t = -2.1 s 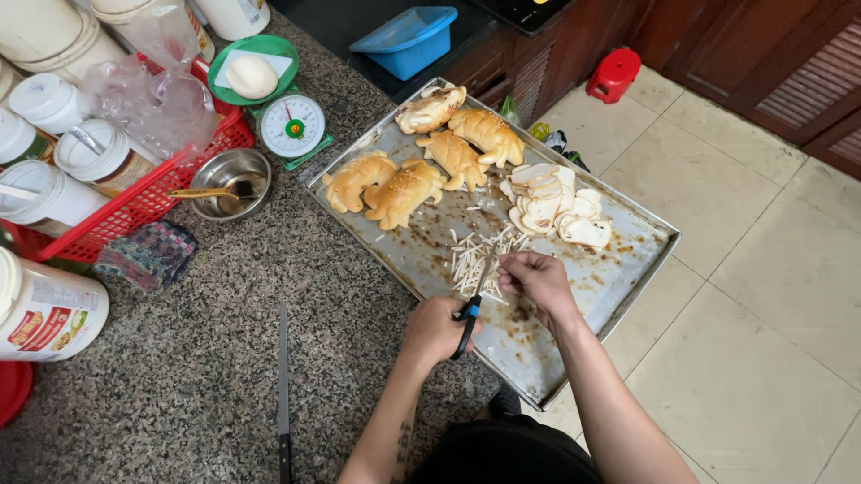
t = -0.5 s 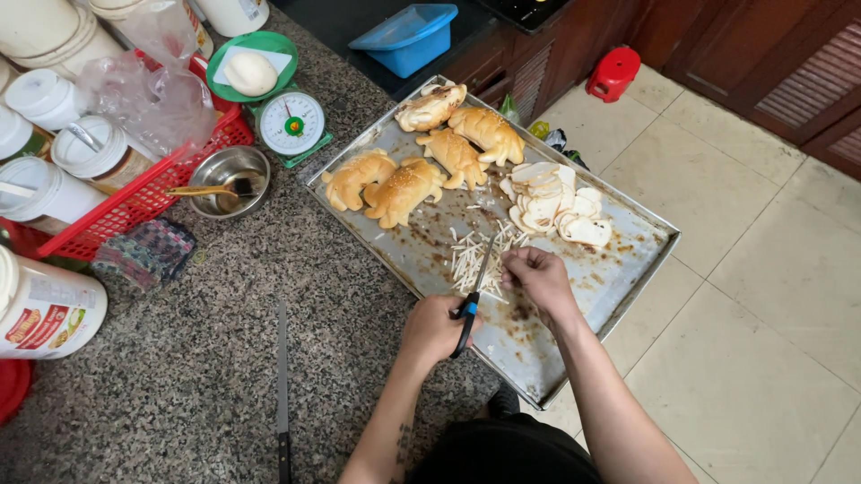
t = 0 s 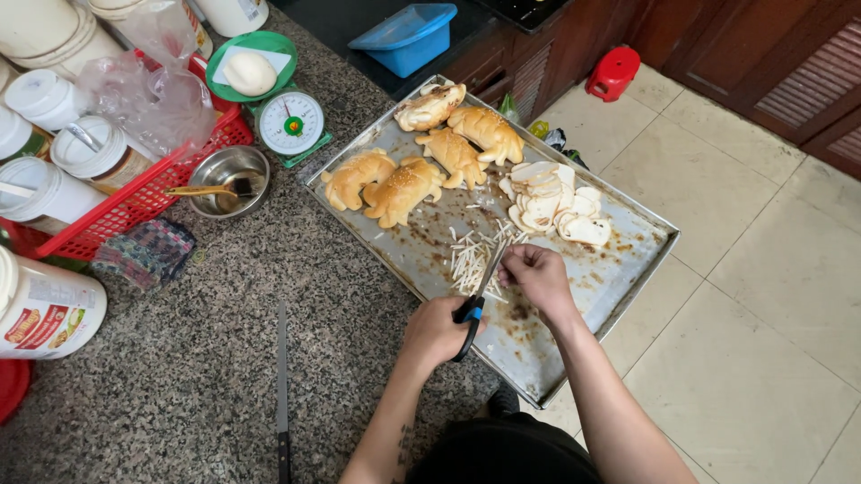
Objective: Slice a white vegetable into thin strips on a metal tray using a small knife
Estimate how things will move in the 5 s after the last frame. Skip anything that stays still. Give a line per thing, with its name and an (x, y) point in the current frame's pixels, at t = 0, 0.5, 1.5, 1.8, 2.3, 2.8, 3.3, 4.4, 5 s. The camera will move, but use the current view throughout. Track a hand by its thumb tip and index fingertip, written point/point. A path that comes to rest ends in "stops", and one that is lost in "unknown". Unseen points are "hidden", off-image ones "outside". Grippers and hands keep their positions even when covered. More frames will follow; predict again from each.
black and blue scissors: (476, 300) (476, 300) (478, 304) (448, 287) (388, 267) (373, 282) (394, 287) (402, 266) (399, 248)
large white vegetable slice with dark spot: hidden hidden hidden hidden hidden hidden hidden (529, 178) (526, 216)
left hand: (487, 319)/(474, 321) (486, 323)/(477, 320) (487, 330)/(482, 326) (451, 312)/(452, 310) (383, 290)/(370, 252) (388, 288)/(363, 268) (410, 299)/(387, 270) (419, 276)/(394, 255) (411, 259)/(391, 248)
right hand: (502, 255)/(499, 259) (505, 257)/(500, 259) (504, 265)/(500, 265) (505, 254)/(505, 258) (522, 251)/(513, 239) (538, 233)/(555, 201) (507, 188)/(524, 159) (539, 177)/(543, 181) (528, 219)/(536, 219)

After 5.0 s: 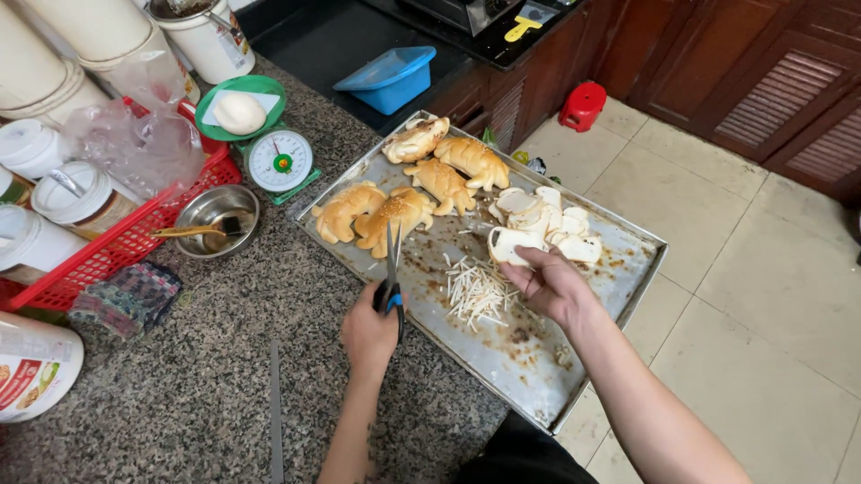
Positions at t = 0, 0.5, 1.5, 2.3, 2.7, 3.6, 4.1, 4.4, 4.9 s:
black and blue scissors: (391, 285) (446, 250) (466, 313) (464, 318) stops
large white vegetable slice with dark spot: (514, 246) (496, 266) (517, 273) (511, 283) (512, 290) (513, 288) (510, 296) (507, 295) (519, 279)
left hand: (405, 294)/(384, 285) (473, 263)/(455, 242) (487, 334)/(471, 327) (482, 339)/(468, 348) (479, 346)/(472, 348) (483, 346)/(470, 337) (481, 346)/(470, 349) (479, 346)/(472, 349) (477, 344)/(467, 334)
right hand: (516, 249)/(524, 248) (502, 269)/(508, 261) (504, 259)/(507, 258) (488, 270)/(494, 270) (491, 276)/(497, 278) (499, 277)/(503, 276) (484, 291)/(488, 289) (487, 288)/(490, 287) (497, 274)/(502, 270)

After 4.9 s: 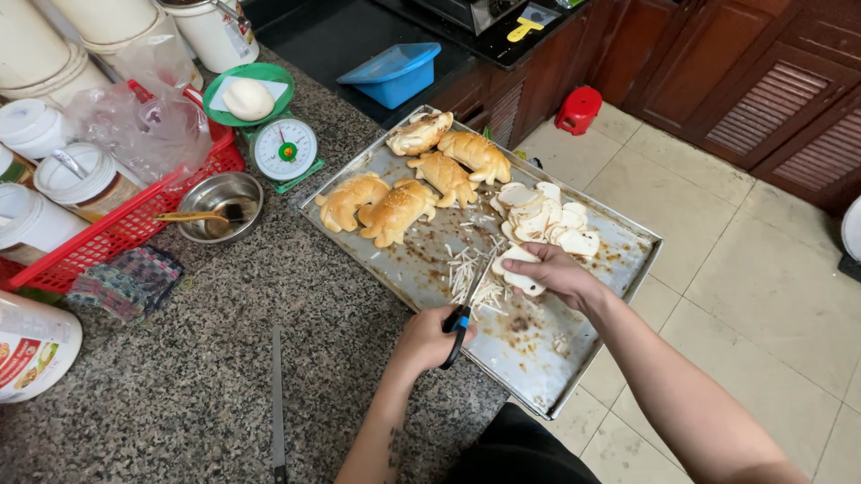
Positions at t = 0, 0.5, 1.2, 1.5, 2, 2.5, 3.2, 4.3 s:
large white vegetable slice with dark spot: (521, 270) (515, 276) (513, 282) (511, 284) (506, 289) (516, 274) (512, 282) (516, 273)
left hand: (480, 331)/(469, 323) (483, 331)/(477, 332) (483, 338)/(475, 341) (482, 340)/(477, 345) (487, 335)/(476, 337) (483, 334)/(466, 315) (484, 337)/(473, 341) (488, 341)/(470, 318)
right hand: (499, 264)/(504, 261) (492, 270)/(496, 269) (490, 277)/(493, 275) (498, 271)/(503, 274) (485, 284)/(488, 284) (497, 265)/(500, 265) (491, 278)/(492, 277) (498, 261)/(502, 264)

